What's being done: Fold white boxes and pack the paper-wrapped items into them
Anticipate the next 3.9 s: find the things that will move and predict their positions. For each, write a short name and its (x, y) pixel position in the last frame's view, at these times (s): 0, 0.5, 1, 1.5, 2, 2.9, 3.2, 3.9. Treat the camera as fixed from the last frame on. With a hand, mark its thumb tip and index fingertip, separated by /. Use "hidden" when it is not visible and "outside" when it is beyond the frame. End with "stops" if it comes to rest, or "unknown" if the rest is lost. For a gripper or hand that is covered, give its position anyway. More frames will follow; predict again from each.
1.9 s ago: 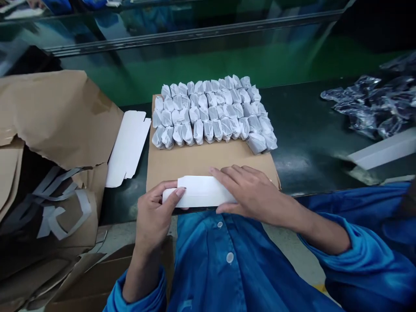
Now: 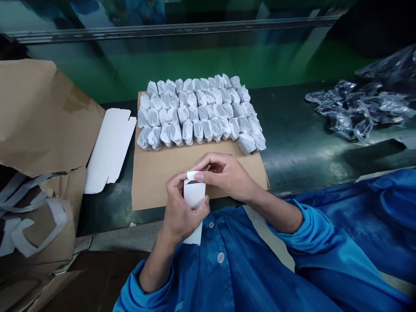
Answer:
white cardboard box: (194, 206) (223, 184) (188, 180) (187, 174) (188, 178) (181, 183) stops
paper-wrapped item: (246, 144) (246, 144) (246, 144) (246, 144) (251, 143) (229, 149) (226, 150) (227, 153)
left hand: (205, 195)/(187, 172) (216, 198)/(204, 167) (167, 167)/(172, 167) (171, 170)/(144, 158) (200, 183)/(200, 168) (203, 189)/(218, 193) stops

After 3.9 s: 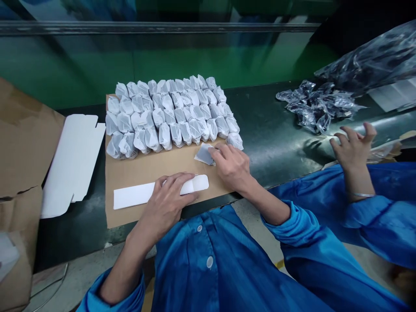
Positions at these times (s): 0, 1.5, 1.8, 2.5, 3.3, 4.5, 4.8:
white cardboard box: (157, 192) (151, 195) (141, 199) (252, 165) hidden hidden hidden
white cardboard box: hidden (68, 164) (68, 164) (49, 155) (183, 205) (188, 187) (190, 194)
paper-wrapped item: (206, 155) (195, 184) hidden hidden hidden hidden hidden
left hand: (182, 195)/(197, 196) (180, 194)/(193, 194) (183, 195)/(193, 194) (41, 171)/(55, 172) (161, 207)/(166, 194) (162, 190)/(164, 183) (156, 190)/(160, 185)
right hand: (213, 155)/(208, 152) (199, 187)/(194, 167) (192, 190)/(186, 169) (238, 141)/(239, 126) (195, 212)/(181, 186) (202, 191)/(192, 171) (200, 194)/(193, 176)

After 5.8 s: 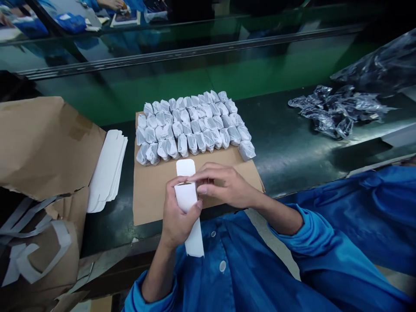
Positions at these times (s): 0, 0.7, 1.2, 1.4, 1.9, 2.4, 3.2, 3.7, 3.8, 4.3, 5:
white cardboard box: (189, 208) (196, 212) (206, 212) (203, 206) (183, 189) (176, 198) (189, 193) (283, 162) (283, 162) (283, 162) hidden
white cardboard box: hidden hidden hidden hidden hidden hidden (90, 171) (93, 170) (90, 168) (190, 208) (199, 196)
paper-wrapped item: (246, 150) (246, 150) (246, 150) (246, 150) (232, 171) (234, 175) hidden hidden hidden hidden hidden
left hand: (199, 198)/(185, 179) (206, 200)/(174, 168) (207, 198)/(186, 173) (197, 186)/(178, 173) (189, 200)/(189, 173) (191, 203)/(210, 202) (202, 200)/(211, 194) (102, 176)/(110, 176) (106, 176)/(112, 175) (167, 208)/(166, 204) (166, 197)/(166, 184)
right hand: (198, 181)/(190, 175) (194, 183)/(192, 183) (193, 193)/(193, 191) (205, 181)/(199, 169) (230, 177)/(236, 174) (234, 184)/(230, 170) (211, 176)/(209, 163) (249, 151)/(246, 140) (206, 186)/(199, 168) (203, 210)/(192, 194) (216, 190)/(209, 178)

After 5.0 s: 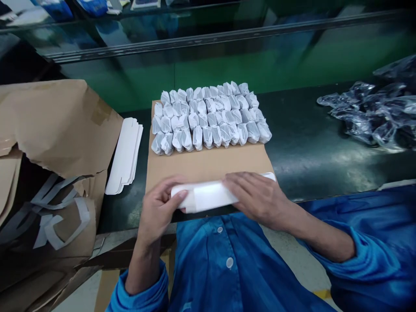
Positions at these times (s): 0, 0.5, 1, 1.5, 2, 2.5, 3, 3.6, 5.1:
white cardboard box: (218, 193) (202, 206) (207, 220) (209, 212) (216, 215) (197, 190) (187, 189) (187, 191) (177, 195)
paper-wrapped item: (264, 132) (264, 132) (264, 132) (264, 132) (264, 132) (263, 131) (250, 156) (245, 162) (216, 185)
left hand: (180, 190)/(180, 177) (210, 191)/(190, 168) (212, 203)/(204, 186) (216, 201)/(195, 167) (219, 204)/(206, 176) (179, 166)/(162, 153) (204, 195)/(200, 176) (205, 195)/(220, 197) (208, 197)/(218, 195)
right hand: (232, 188)/(225, 175) (212, 204)/(205, 175) (206, 184)/(209, 179) (209, 186)/(203, 185) (209, 204)/(201, 198) (261, 137)/(262, 124) (280, 149)/(265, 145) (247, 161)/(233, 161) (222, 186)/(209, 166)

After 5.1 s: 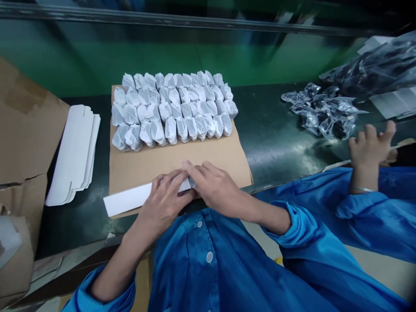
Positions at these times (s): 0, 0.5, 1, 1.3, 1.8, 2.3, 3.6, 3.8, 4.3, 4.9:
white cardboard box: (148, 195) (160, 190) (263, 147) (263, 147) (263, 147) (263, 147) hidden hidden hidden hidden
white cardboard box: hidden (54, 153) (62, 151) (65, 147) (183, 209) (198, 197) (170, 215) (169, 220) (169, 217) (144, 197)
left hand: (185, 193)/(195, 190) (187, 193)/(201, 179) (70, 169)/(79, 168) (64, 169)/(72, 169) (145, 220)/(127, 190) (169, 205)/(172, 194) (182, 198)/(171, 183) (183, 194)/(172, 181) (184, 196)/(162, 168) (126, 167)/(108, 160)

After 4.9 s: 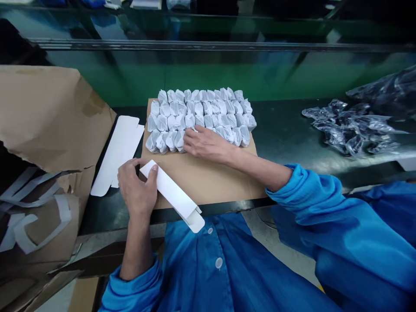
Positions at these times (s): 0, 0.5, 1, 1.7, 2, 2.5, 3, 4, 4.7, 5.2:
white cardboard box: (172, 194) (165, 190) (175, 190) (185, 186) (282, 161) (288, 158) (288, 158) hidden hidden hidden
white cardboard box: (118, 154) (118, 154) (118, 154) (118, 154) (119, 146) (185, 155) (201, 198) (216, 175) (203, 204) (200, 212)
paper-wrapped item: (190, 139) (225, 169) (228, 181) hidden hidden hidden hidden hidden hidden hidden
left hand: (157, 167)/(144, 160) (192, 197)/(186, 177) (189, 194)/(207, 195) (197, 195)/(210, 190) (125, 167)/(115, 159) (169, 195)/(162, 178) (178, 191)/(183, 187) (167, 192)/(168, 179) (213, 196)/(191, 173) (209, 199)/(201, 183)
right hand: (191, 140)/(192, 148) (239, 171)/(231, 161) (233, 186)/(226, 173) (222, 173)/(217, 158) (293, 135)/(293, 131) (181, 178)/(180, 159) (211, 211)/(205, 176) (228, 183)/(222, 166) (203, 189)/(194, 183) (202, 175)/(207, 176)

